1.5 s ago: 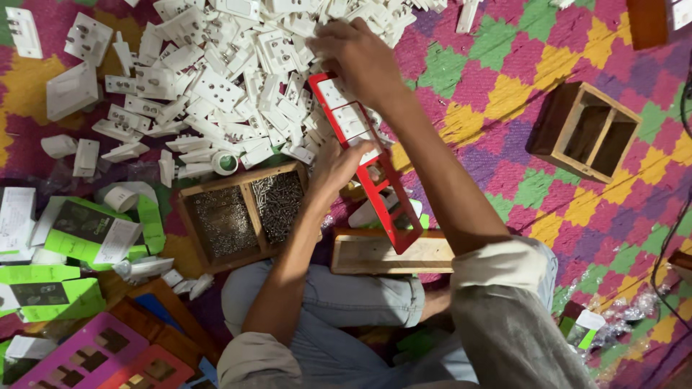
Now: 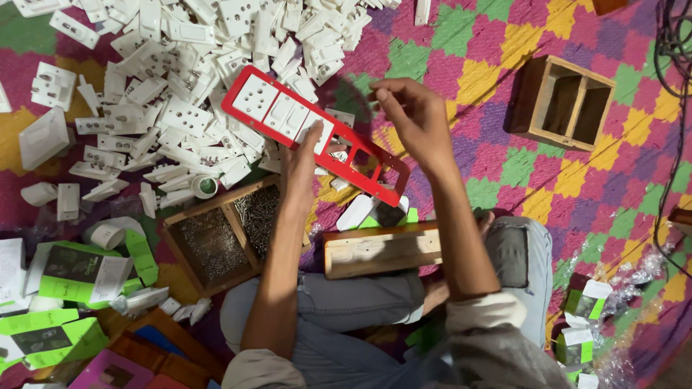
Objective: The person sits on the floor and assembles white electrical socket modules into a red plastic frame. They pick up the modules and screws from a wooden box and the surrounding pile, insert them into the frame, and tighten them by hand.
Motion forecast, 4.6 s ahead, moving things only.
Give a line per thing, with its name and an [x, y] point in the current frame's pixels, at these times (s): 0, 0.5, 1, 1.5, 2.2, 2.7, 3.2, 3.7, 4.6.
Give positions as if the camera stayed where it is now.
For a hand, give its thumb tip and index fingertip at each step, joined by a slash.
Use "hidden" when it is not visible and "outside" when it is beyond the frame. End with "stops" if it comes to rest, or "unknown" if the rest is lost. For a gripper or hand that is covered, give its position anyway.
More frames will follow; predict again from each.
red plastic switchboard frame: [316, 135] [321, 128] [315, 128] [318, 121] [309, 129] [321, 139] [311, 141] [314, 131] [308, 122]
white socket module: hidden hidden hidden hidden [361, 144] [349, 166] [337, 156] [336, 147] [344, 143]
left hand: [319, 128]/[306, 115] [322, 113]/[296, 106] [317, 119]/[305, 110] [319, 113]/[304, 106] [321, 123]/[317, 109] [316, 123]/[318, 112] [310, 122]/[308, 113] [334, 138]/[312, 114] [338, 137]/[327, 120]

